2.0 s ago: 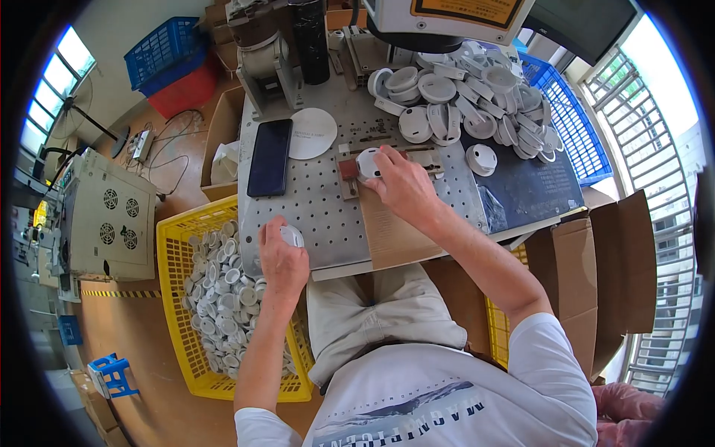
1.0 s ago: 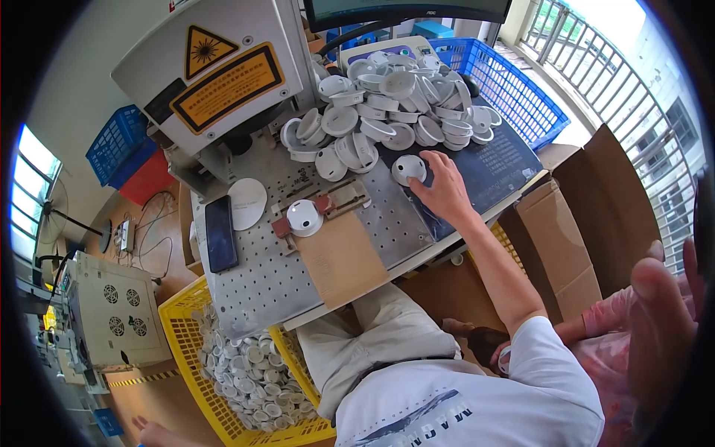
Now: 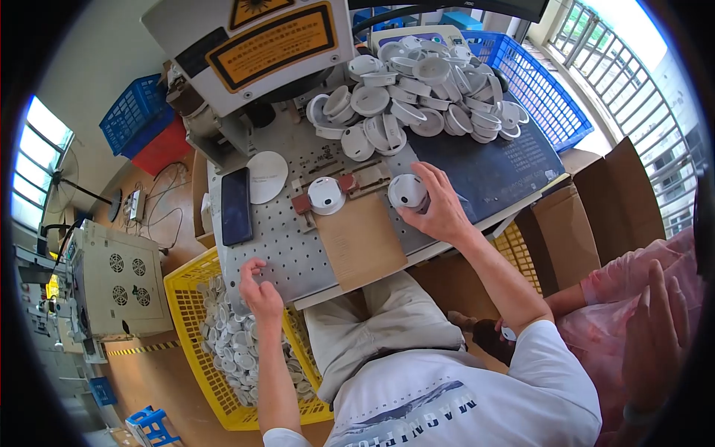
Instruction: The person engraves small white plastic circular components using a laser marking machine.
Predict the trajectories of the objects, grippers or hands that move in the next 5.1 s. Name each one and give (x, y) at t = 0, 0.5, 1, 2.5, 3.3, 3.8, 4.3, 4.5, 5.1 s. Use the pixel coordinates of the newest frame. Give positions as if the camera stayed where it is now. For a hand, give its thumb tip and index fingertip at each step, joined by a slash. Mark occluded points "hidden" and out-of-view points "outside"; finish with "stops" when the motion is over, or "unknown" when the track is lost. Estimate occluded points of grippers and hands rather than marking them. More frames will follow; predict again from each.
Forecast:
white round plastic cap: (325, 194) (325, 194) (325, 194) (263, 273) (263, 272) (264, 273) (208, 330) hidden hidden
white round plastic cap: (407, 192) (406, 192) (406, 193) (329, 217) (322, 199) stops
left hand: (265, 283)/(263, 265) (265, 283)/(263, 263) (265, 283)/(262, 264) (268, 282)/(264, 276) (269, 282)/(263, 274) (266, 282)/(261, 271) (207, 339)/(196, 322) (190, 359)/(181, 349) (271, 271)/(266, 247)
right hand: (407, 210)/(414, 169) (406, 209)/(414, 170) (404, 210)/(413, 170) (333, 231)/(329, 208) (325, 217)/(326, 193) (333, 212)/(339, 183) (406, 123)/(427, 114) (401, 113)/(429, 109) (438, 149)/(438, 166)

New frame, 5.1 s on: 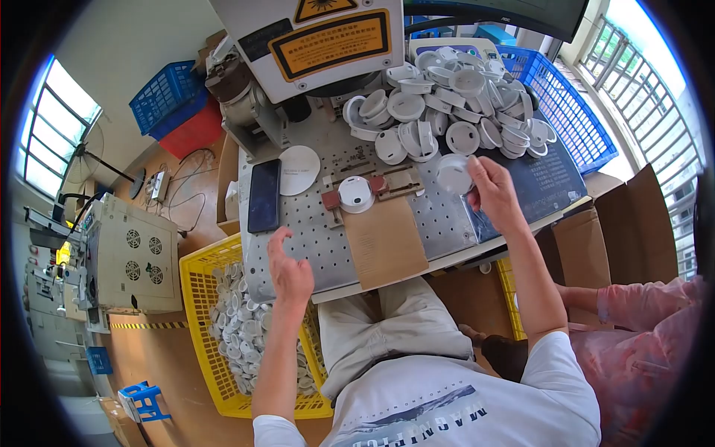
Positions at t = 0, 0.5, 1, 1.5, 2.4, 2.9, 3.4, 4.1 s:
white round plastic cap: (355, 193) (369, 200) (281, 265) (216, 340) (308, 333) (316, 340) (317, 345) (271, 352)
white round plastic cap: (455, 174) (432, 208) (356, 212) (351, 201) (354, 192) stops
white round plastic cap: hidden hidden hidden hidden hidden hidden (427, 135) (427, 190)
left hand: (294, 262)/(292, 238) (373, 221)/(368, 217) (286, 276)/(283, 271) (208, 353)/(201, 336) (302, 335)/(304, 321) (310, 341)/(312, 327) (310, 347)/(312, 335) (266, 357)/(264, 345)
right hand: (469, 160)/(467, 176) (433, 230)/(437, 195) (359, 229)/(356, 203) (352, 218)/(349, 192) (360, 209)/(367, 171) (372, 202)/(382, 171) (430, 154)/(426, 118) (425, 207)/(440, 169)

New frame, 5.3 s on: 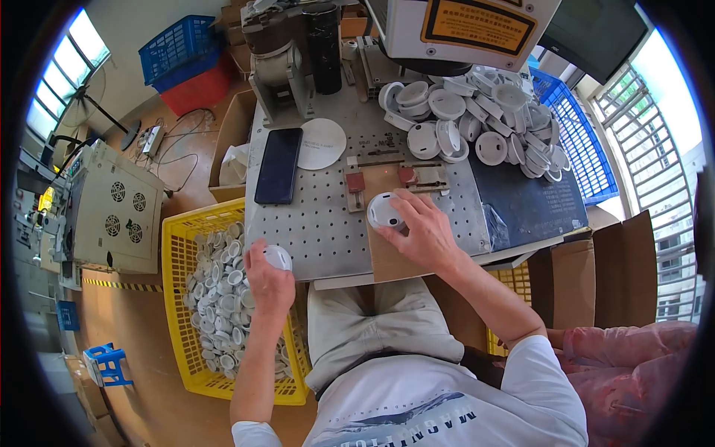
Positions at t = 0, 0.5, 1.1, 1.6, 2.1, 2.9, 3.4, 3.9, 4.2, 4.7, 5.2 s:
white round plastic cap: (276, 259) (261, 253) (260, 253) (262, 255) (182, 304) hidden hidden hidden hidden hidden hidden
white round plastic cap: (385, 211) (379, 188) (383, 180) (383, 180) (383, 180) (383, 180) (383, 180) (383, 177) (324, 253) (288, 255) (289, 255)
white round plastic cap: hidden hidden hidden hidden (460, 138) (467, 195) (467, 202) (476, 207) (395, 217) (381, 188) (382, 189)
left hand: (283, 271)/(283, 261) (264, 263)/(262, 260) (263, 263)/(259, 255) (261, 262)/(256, 254) (180, 308)/(174, 301) (354, 327)/(355, 316) (321, 301)/(327, 287) (401, 206)/(395, 205) (328, 266)/(329, 252) (289, 265)/(287, 246) (289, 265)/(287, 248)
right hand: (387, 230)/(397, 203) (375, 203)/(389, 183) (399, 424)/(380, 428) outside (476, 149)/(476, 120) (471, 202)/(484, 175) (471, 221)/(466, 183) (479, 223)/(487, 187) (405, 236)/(409, 205) (380, 206)/(390, 187) (386, 206)/(391, 184)

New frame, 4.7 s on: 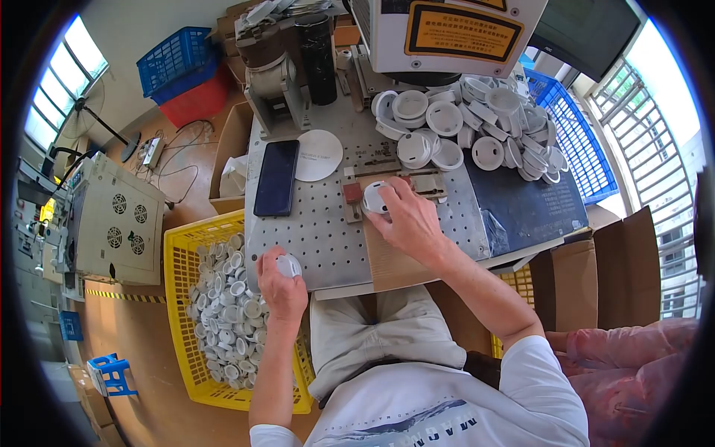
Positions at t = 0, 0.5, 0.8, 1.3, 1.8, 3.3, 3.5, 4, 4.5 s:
white round plastic cap: (287, 267) (289, 267) (287, 266) (276, 279) hidden hidden hidden hidden hidden
white round plastic cap: (378, 198) (379, 199) (378, 205) (378, 190) (380, 190) (380, 190) (379, 189) (318, 265) (319, 262)
white round plastic cap: (413, 150) (413, 150) (413, 150) (413, 150) (430, 157) (471, 221) (469, 222) (379, 208) (375, 199)
left hand: (289, 277)/(287, 258) (289, 276)/(287, 260) (287, 276)/(287, 260) (272, 287)/(269, 267) (223, 343)/(215, 330) (369, 206)/(373, 197) (395, 214)/(391, 215) (322, 278)/(321, 265) (324, 276)/(322, 262)
right hand: (377, 216)/(386, 197) (383, 216)/(388, 194) (382, 218)/(381, 193) (391, 195)/(394, 167) (433, 176)/(438, 140) (475, 239)/(477, 202) (469, 242)/(473, 204) (384, 229)/(385, 202) (380, 219)/(380, 194)

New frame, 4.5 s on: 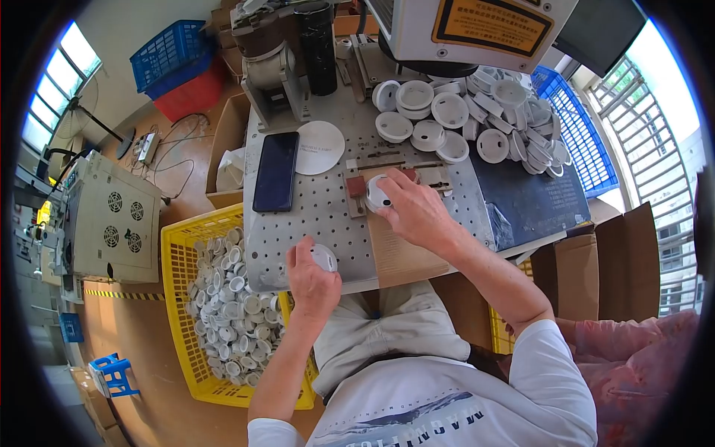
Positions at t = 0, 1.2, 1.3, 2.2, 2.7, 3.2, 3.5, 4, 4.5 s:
white round plastic cap: (322, 259) (240, 302) (217, 309) hidden hidden hidden hidden hidden hidden
white round plastic cap: (451, 146) (453, 147) (454, 148) (460, 192) (466, 203) (469, 214) stops
left hand: (328, 273)/(325, 259) (235, 309)/(228, 289) (213, 314)/(206, 300) (264, 245)/(255, 245) (267, 246)/(258, 245) (265, 250)/(256, 244) (272, 248)/(266, 241) (276, 248)/(270, 244) (279, 248)/(275, 243)
right hand: (385, 214)/(385, 188) (470, 164)/(469, 152) (469, 167)/(468, 157) (456, 208)/(472, 177) (461, 213)/(481, 183) (479, 234)/(476, 198) (477, 230)/(485, 193) (473, 228)/(482, 195) (472, 226)/(481, 195)

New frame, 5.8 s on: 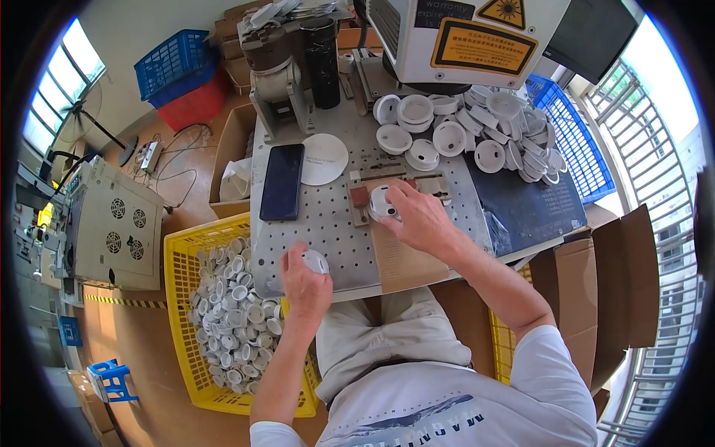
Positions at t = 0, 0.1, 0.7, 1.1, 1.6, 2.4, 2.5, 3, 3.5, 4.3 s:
white round plastic cap: (314, 263) (314, 263) (262, 296) hidden hidden hidden hidden hidden hidden hidden
white round plastic cap: (383, 202) (383, 203) (384, 193) (384, 193) (384, 193) (384, 193) (384, 193) (384, 193) (384, 193) (312, 260)
white round plastic cap: (422, 154) (422, 154) (422, 154) (422, 150) (459, 206) (457, 204) (457, 204) (460, 203) (459, 201) (394, 220)
left hand: (319, 274)/(316, 264) (317, 275)/(315, 263) (260, 303)/(253, 285) (214, 340)/(202, 324) (293, 265)/(295, 255) (298, 262)/(297, 259) (297, 262)/(297, 259) (306, 249)/(308, 241) (419, 238)/(413, 234) (320, 277)/(318, 272)
right hand: (388, 221)/(395, 202) (387, 220)/(393, 200) (419, 178)/(425, 164) (429, 160)/(432, 142) (463, 222)/(476, 188) (454, 211)/(469, 189) (455, 211)/(470, 189) (459, 211)/(472, 190) (459, 210)/(470, 187) (400, 238)/(402, 209)

